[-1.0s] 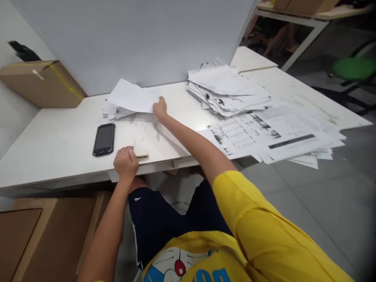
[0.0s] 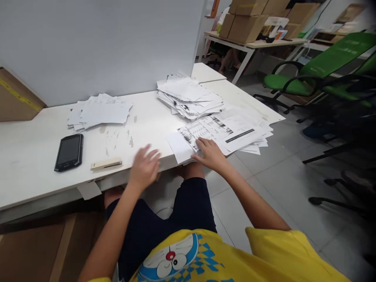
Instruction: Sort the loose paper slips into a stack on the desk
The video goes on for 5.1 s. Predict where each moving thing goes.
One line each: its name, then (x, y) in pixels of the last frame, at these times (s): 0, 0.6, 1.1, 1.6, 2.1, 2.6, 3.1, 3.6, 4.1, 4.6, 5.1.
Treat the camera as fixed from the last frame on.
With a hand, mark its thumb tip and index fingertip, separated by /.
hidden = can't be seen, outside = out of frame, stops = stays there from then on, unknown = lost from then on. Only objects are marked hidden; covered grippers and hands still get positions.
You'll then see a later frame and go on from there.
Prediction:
white paper slips with gray smudges: (178, 147) (168, 149) (136, 160) (158, 173) (162, 168) (155, 172) (146, 168) (157, 139) (153, 141) (154, 159) (159, 164)
printed table form with black-streaked edges: (204, 132) (192, 140) (165, 160) (176, 155) (207, 130) (203, 136) stops
left hand: (154, 164)/(157, 154) (160, 156)/(163, 155) (141, 160)/(139, 164) (146, 168)/(145, 165) (142, 173)/(143, 172) (142, 181)/(137, 177) (124, 182)/(119, 176) (135, 149)/(126, 138) (135, 148)/(126, 139) (129, 167)/(111, 149) (125, 170)/(119, 155)
right hand: (192, 153)/(193, 140) (200, 154)/(188, 145) (175, 166)/(163, 164) (193, 165)/(185, 156) (199, 143)/(191, 139) (193, 158)/(191, 160) (175, 162)/(177, 155) (177, 142)/(180, 137) (174, 141)/(174, 138) (178, 156)/(176, 144) (181, 162)/(180, 150)

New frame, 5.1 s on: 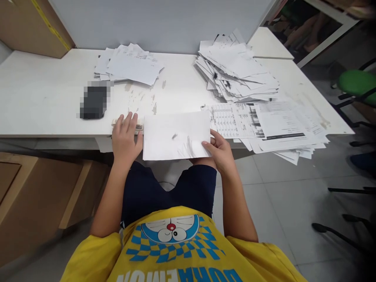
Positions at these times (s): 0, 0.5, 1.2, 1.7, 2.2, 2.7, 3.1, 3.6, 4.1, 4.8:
white paper slips with gray smudges: (177, 136) (173, 139) (162, 140) (163, 138) (164, 139) (163, 137) (168, 97) (133, 60) (141, 64) (141, 64)
printed table form with black-streaked edges: (233, 121) (233, 121) (233, 121) (233, 121) (233, 121) (233, 121) (233, 121) (233, 121) (230, 119) (184, 143)
left hand: (142, 132)/(138, 115) (137, 134)/(139, 118) (135, 130)/(136, 116) (134, 125)/(137, 119) (136, 129)/(138, 122) (134, 128)/(134, 120) (141, 135)/(135, 122) (141, 135)/(134, 122) (142, 131)/(133, 120) (173, 151)/(172, 143)
right hand: (202, 140)/(204, 129) (197, 143)/(198, 133) (187, 141)/(189, 129) (188, 137)/(189, 127) (195, 138)/(191, 132) (194, 141)/(195, 129) (206, 94)/(201, 71) (158, 66)/(162, 62) (218, 140)/(217, 128) (190, 166)/(182, 159)

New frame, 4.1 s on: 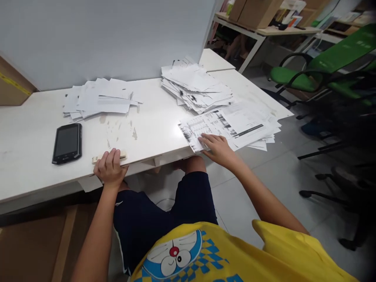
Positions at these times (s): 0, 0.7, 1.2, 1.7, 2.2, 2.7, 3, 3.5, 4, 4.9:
printed table form with black-streaked edges: (206, 128) (177, 163) (172, 168) (168, 175) (158, 172) (161, 168) (156, 165) (155, 160) (139, 101) (99, 103)
left hand: (128, 161)/(117, 153) (164, 173)/(161, 166) (154, 177)/(155, 174) (148, 180)/(148, 180) (130, 172)/(134, 177) (129, 167)/(134, 177) (122, 166)/(122, 162) (122, 166)/(128, 152) (121, 165)/(120, 151) (118, 164)/(117, 150)
right hand: (202, 150)/(197, 140) (185, 184)/(175, 179) (204, 159)/(195, 157) (184, 163)/(185, 162) (176, 160)/(178, 159) (179, 157)/(182, 156) (175, 155)/(177, 155) (175, 150)/(174, 150) (166, 101)/(167, 102) (124, 104)/(126, 97)

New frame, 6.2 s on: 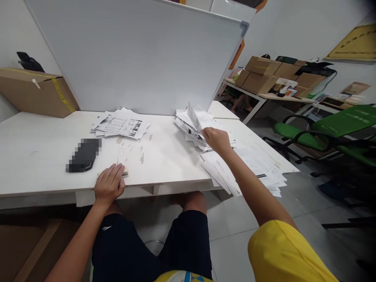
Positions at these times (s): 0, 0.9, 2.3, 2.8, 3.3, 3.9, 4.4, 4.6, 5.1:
blank white paper slips: (200, 120) (158, 188) (154, 194) (146, 188) (146, 187) (152, 185) (150, 187) stops
left hand: (121, 178)/(124, 165) (156, 200)/(157, 199) (141, 203)/(144, 200) (135, 203)/(139, 200) (111, 180)/(114, 166) (115, 176)/(122, 166) (123, 191)/(128, 176) (122, 184)/(127, 175) (124, 185)/(127, 175)
right hand: (203, 131)/(207, 139) (194, 209)/(193, 204) (178, 199)/(175, 194) (166, 197)/(166, 202) (167, 194)/(169, 198) (172, 191)/(172, 196) (171, 192)/(173, 199) (170, 193)/(172, 201) (172, 193)/(175, 202)

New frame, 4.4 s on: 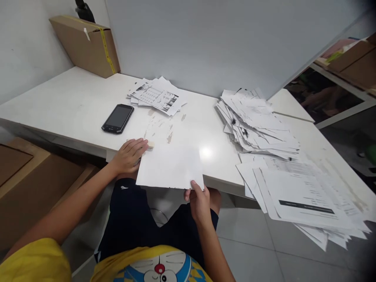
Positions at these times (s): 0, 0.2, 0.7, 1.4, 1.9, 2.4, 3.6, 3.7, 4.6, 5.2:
blank white paper slips: (171, 167) (169, 167) (170, 168) (183, 104) (167, 82) (165, 96) (167, 93) stops
paper slips with a black stripe: (300, 195) (300, 195) (300, 195) (300, 195) (300, 195) (300, 195) (317, 192) (316, 193) (195, 190) (165, 181)
left hand: (143, 161)/(150, 148) (143, 153)/(149, 147) (146, 155)/(149, 147) (144, 157)/(149, 147) (143, 159)/(148, 149) (146, 160)/(149, 145) (145, 157)/(148, 145) (147, 166)/(150, 157) (173, 185)/(174, 179) (148, 187)/(144, 177)
right hand: (191, 179)/(191, 186) (190, 180)/(189, 187) (192, 181)/(192, 190) (184, 101)/(187, 105) (177, 95)/(178, 100) (174, 109)/(183, 108) (286, 201)/(281, 189) (298, 205)/(287, 191) (207, 201)/(206, 185) (241, 192)/(234, 178)

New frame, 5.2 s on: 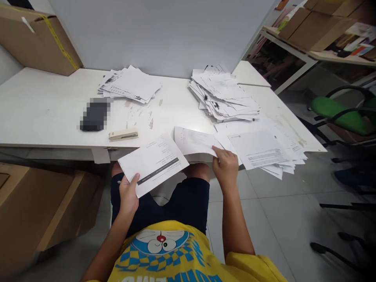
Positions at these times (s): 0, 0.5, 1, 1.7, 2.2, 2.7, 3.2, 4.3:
paper slips with a black stripe: (153, 163) (163, 162) (162, 159) (163, 160) (164, 153) (162, 146) (157, 140) hidden
faintly printed paper slip: (199, 142) (263, 127) (242, 136) stops
left hand: (140, 172)/(134, 167) (152, 166)/(147, 159) (151, 163)/(148, 157) (139, 156)/(137, 148) (138, 155)/(133, 150) (135, 149)/(136, 129) (135, 141)/(136, 133) (131, 145)/(131, 131)
right hand: (218, 157)/(211, 147) (269, 149)/(268, 135) (248, 160)/(241, 149) (189, 158)/(187, 157) (189, 153)/(187, 152) (186, 146)/(184, 147) (183, 143)/(179, 138) unknown

